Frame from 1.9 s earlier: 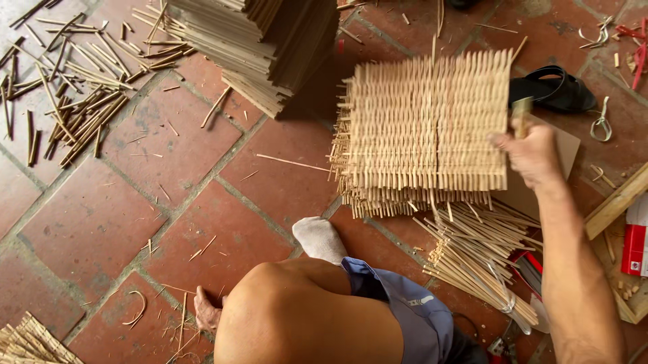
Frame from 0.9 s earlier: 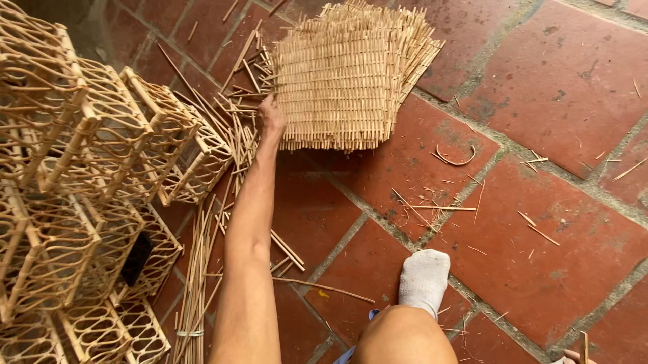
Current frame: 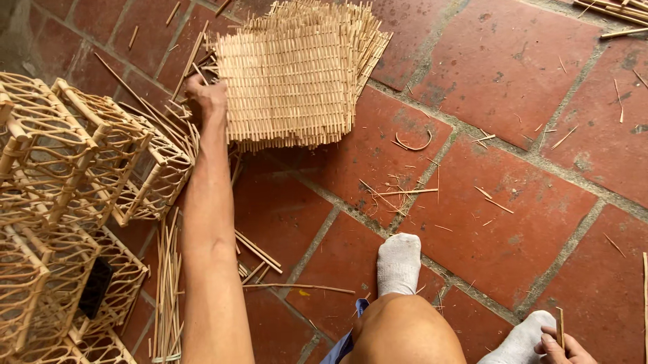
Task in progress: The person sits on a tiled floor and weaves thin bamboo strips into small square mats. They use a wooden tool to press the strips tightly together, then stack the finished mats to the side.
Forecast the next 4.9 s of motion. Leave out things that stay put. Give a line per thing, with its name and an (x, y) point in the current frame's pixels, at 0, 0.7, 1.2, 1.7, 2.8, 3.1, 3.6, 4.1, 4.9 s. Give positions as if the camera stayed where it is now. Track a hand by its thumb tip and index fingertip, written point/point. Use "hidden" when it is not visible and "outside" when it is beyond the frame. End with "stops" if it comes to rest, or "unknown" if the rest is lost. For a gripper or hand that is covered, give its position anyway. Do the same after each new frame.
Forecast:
flat wooden tool: (560, 332) (562, 275) (647, 299) outside outside (637, 305) (595, 193) (561, 185) (618, 209)
woven bamboo mat: (283, 86) (414, 106) (563, 242) (614, 244) (540, 257) (540, 255) (535, 250) (539, 245) (538, 242)
left hand: (224, 84)/(200, 70) (343, 81)/(351, 70) (452, 176)/(461, 170) (460, 217)/(465, 211) (464, 237)/(469, 217) (509, 289)/(533, 250) (542, 292)/(557, 248) (548, 286)/(559, 244) (555, 308)/(578, 266)
right hand: (540, 327)/(539, 321) (545, 284)/(530, 271) (602, 291)/(592, 290) outside (640, 320)/outside (621, 312)/(629, 288) (590, 194)/(590, 201) (563, 173)/(568, 192) (623, 196)/(621, 213)

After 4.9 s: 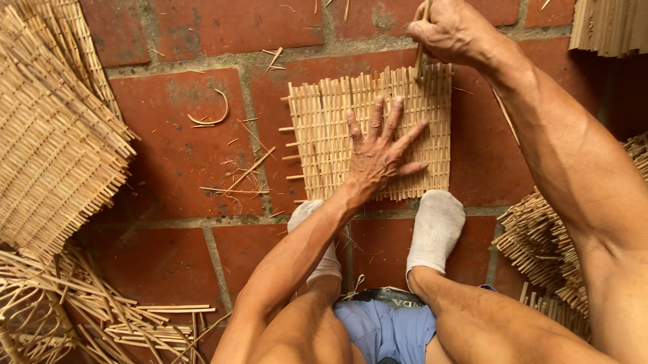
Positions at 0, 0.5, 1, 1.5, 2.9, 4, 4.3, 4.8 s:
flat wooden tool: (422, 40) (421, 46) (445, 37) (440, 35) (310, 60) (417, 75) (429, 122) (421, 67)
left hand: (428, 171)/(425, 120) (429, 171)/(425, 118) (437, 170)/(430, 120) (441, 172)/(441, 120) (387, 173)/(380, 125) (412, 176)/(413, 136) stops
right hand: (420, 23)/(426, 44) (419, 24)/(427, 44) (445, 13)/(452, 37) (435, 22)/(444, 41) (304, 38)/(317, 58) (424, 85)/(430, 100) (416, 130)/(433, 124) (420, 77)/(422, 88)

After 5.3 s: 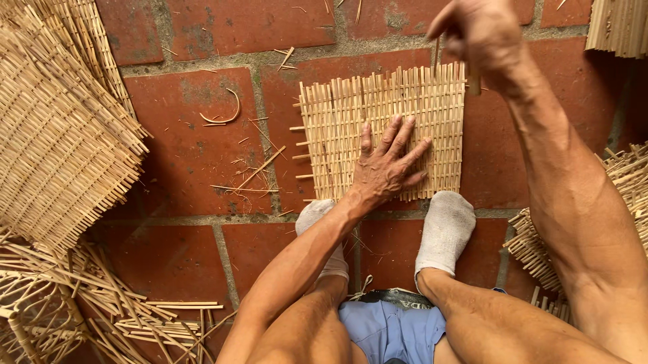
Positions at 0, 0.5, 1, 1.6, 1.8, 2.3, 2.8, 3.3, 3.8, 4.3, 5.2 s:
flat wooden tool: (474, 73) (396, 16) (395, 53) (383, 43) (361, 46) (354, 46) (434, 45) (494, 46) (451, 201) (418, 209) (411, 202)
woven bamboo mat: (383, 133) (383, 134) (382, 135) (382, 134) (383, 134) (385, 133) (377, 135) (381, 137) (374, 118) stops
left hand: (428, 180)/(430, 137) (429, 177)/(429, 136) (426, 176)/(428, 137) (420, 173)/(418, 130) (409, 166)/(400, 121) (409, 166)/(399, 119) (411, 168)/(401, 124) (428, 175)/(421, 123) (426, 147)/(438, 107) (425, 140)/(439, 104) (402, 137)/(419, 102)
right hand: outside/(443, 36) (392, 17)/(401, 40) (395, 15)/(399, 29) (379, 9)/(384, 27) (357, 17)/(361, 33) (353, 13)/(359, 33) (435, 9)/(441, 30) (518, 40)/(503, 53) (459, 218)/(462, 216) (424, 221)/(429, 220) (411, 220)/(416, 216)

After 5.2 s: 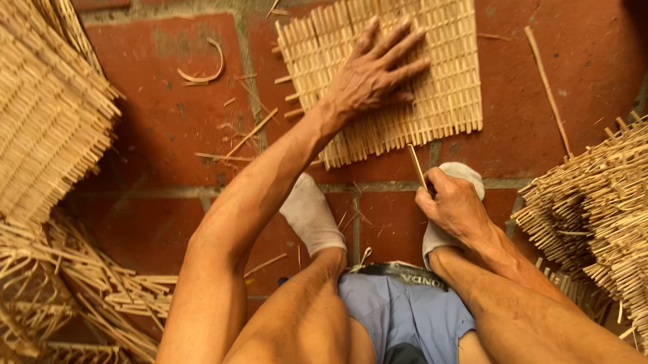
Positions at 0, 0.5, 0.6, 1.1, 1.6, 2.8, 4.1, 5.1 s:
flat wooden tool: (418, 169) (378, 171) (375, 169) (362, 175) (356, 173) (377, 174) (442, 159) (430, 156)
woven bamboo mat: (383, 73) (379, 76) (378, 77) (378, 80) (379, 81) (376, 84) (377, 78) (380, 76)
left hand: (412, 96)/(432, 54) (394, 112)/(405, 66) (393, 112)/(405, 67) (393, 112)/(405, 66) (393, 112)/(402, 65) (391, 114)/(402, 70) (435, 102)/(455, 63) (422, 88)/(453, 66)
right hand: (418, 188)/(423, 184) (381, 186)/(392, 186) (379, 185)/(389, 186) (367, 193)/(375, 194) (361, 187)/(368, 190) (378, 190)/(385, 188) (443, 178)/(454, 184) (432, 171)/(442, 177)

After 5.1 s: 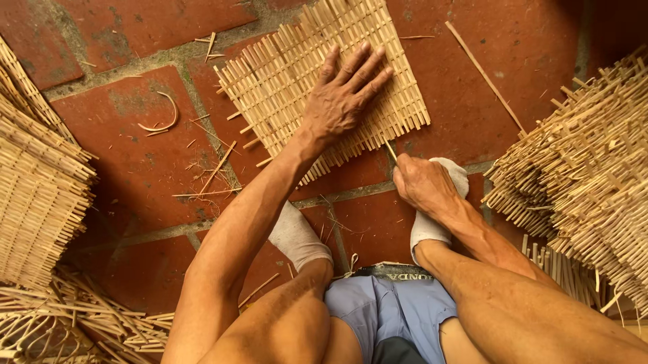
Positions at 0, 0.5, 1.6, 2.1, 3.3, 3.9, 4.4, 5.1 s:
flat wooden tool: (392, 153) (380, 155) (409, 147) (434, 42) outside (536, 185) (388, 111) (394, 107)
woven bamboo mat: (324, 89) (327, 87) (329, 83) (333, 71) (622, 155) (619, 148) stops
woven bamboo mat: (35, 197) (35, 197) (35, 197) (35, 197) (35, 197) (35, 197) (35, 197) outside
left hand: (371, 90)/(393, 65) (370, 88)/(393, 62) (389, 98)/(388, 54) (389, 128)/(351, 66) (286, 187)/(255, 166) (155, 210)/(139, 204) outside outside
right hand: (397, 167)/(407, 171) (386, 170)/(397, 173) (409, 160)/(404, 139) (433, 66)/(435, 56) outside (559, 223)/(568, 200) (379, 119)/(374, 113) (386, 119)/(383, 112)

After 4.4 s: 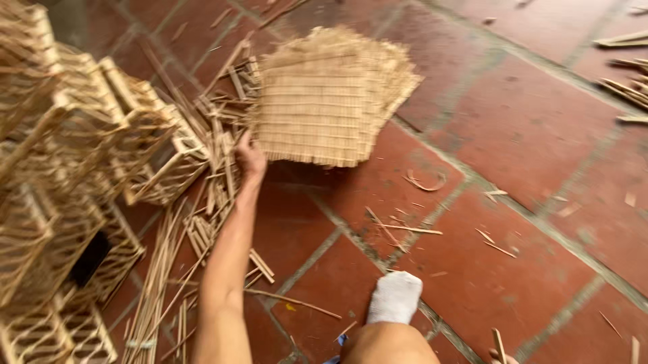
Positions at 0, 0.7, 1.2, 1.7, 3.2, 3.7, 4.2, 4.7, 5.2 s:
flat wooden tool: (499, 346) (501, 348) (541, 313) outside outside outside (513, 304) (558, 272) (604, 293)
woven bamboo mat: (309, 109) (309, 109) (399, 143) (512, 293) (492, 292) (485, 306) stops
left hand: (255, 136)/(252, 124) (261, 105)/(248, 95) (341, 127)/(352, 110) (450, 242)/(460, 236) (433, 260)/(436, 243) (432, 259)/(433, 250) (479, 318)/(488, 272) (474, 308)/(482, 285) (458, 301)/(468, 293)
right hand: (489, 342)/(486, 334) (488, 346)/(487, 338) (524, 318)/(515, 308) outside/(605, 355) outside/(557, 353) outside/(553, 363) (507, 302)/(516, 318) (532, 281)/(527, 285) (596, 302)/(581, 299)

